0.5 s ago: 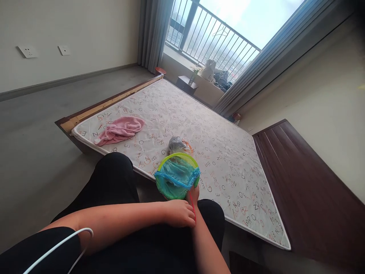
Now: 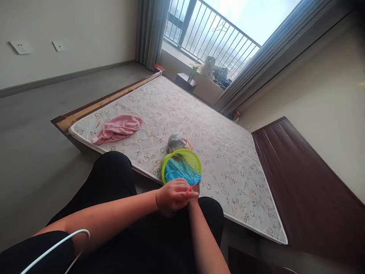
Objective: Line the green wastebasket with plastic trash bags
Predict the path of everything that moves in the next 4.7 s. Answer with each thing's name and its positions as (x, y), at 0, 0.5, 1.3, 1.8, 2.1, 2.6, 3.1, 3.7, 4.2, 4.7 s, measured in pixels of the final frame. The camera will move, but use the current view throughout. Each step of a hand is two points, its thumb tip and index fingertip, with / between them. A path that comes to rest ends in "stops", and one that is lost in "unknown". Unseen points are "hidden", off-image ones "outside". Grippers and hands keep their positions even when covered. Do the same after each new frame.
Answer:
blue drawstring trash bag: (181, 174) (181, 166) (188, 169) (179, 165) (181, 171) (178, 164) (176, 164) (178, 166) stops
left hand: (189, 200)/(202, 199) (161, 144)/(153, 131) (177, 157)/(176, 141) (198, 172)/(202, 163) (188, 162)/(190, 165) (190, 183)/(187, 185) (197, 187)/(200, 188) (199, 189)/(199, 186) (197, 200)/(195, 196) (199, 198)/(196, 201)

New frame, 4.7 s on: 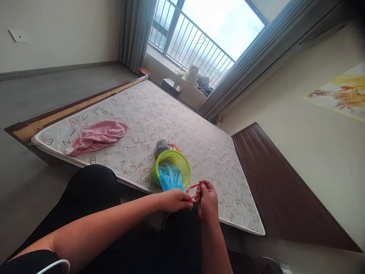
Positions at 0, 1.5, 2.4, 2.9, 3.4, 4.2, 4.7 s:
left hand: (192, 208)/(189, 212) (187, 181)/(186, 187) (187, 191)/(186, 197) unknown
right hand: (201, 182)/(201, 183) (190, 190)/(189, 183) (181, 190)/(180, 188) (180, 190)/(178, 188) (179, 189)/(178, 191) (177, 190)/(176, 194) (178, 188)/(176, 193)

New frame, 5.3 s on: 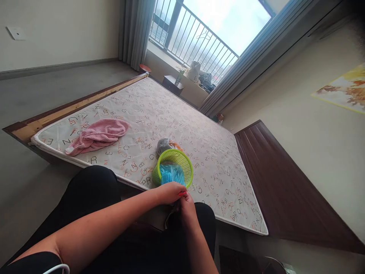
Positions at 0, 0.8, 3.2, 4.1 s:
left hand: (185, 193)/(181, 198) (185, 193)/(188, 194) unknown
right hand: (178, 191)/(178, 195) (187, 190)/(185, 191) (184, 196)/(182, 190) (183, 193)/(181, 189)

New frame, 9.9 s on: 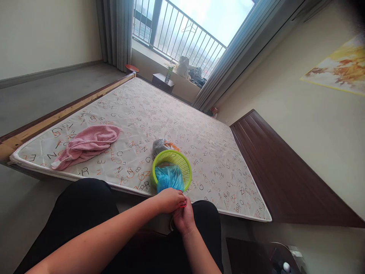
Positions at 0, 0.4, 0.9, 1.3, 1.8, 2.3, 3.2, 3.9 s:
blue drawstring trash bag: (169, 179) (169, 178) (170, 178) (170, 178) (170, 177) (174, 180) (177, 181) (215, 200)
left hand: (184, 204)/(181, 205) (185, 204)/(181, 206) (185, 204)/(181, 205) (184, 204)/(181, 205) (181, 203)/(180, 204) (185, 211)/(188, 213) (163, 181)/(159, 187) unknown
right hand: (181, 194)/(179, 193) (181, 194)/(179, 193) (181, 193)/(179, 193) (181, 193)/(179, 192) (181, 193)/(179, 192) (189, 195)/(189, 196) (213, 194)/(213, 196) (236, 181)/(236, 176)

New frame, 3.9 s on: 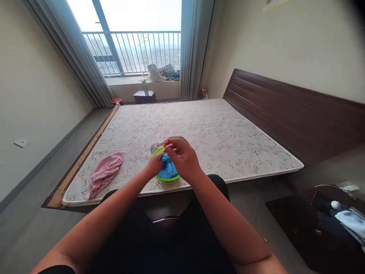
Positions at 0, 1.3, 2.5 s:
green plastic wastebasket: (167, 166) (169, 165) (179, 172)
blue drawstring trash bag: (167, 167) (141, 165) (135, 161)
clear bag with gray and orange contents: (156, 147) (156, 147) (164, 149)
right hand: (168, 148)/(167, 145) (182, 170)/(186, 163) (194, 171)/(193, 166)

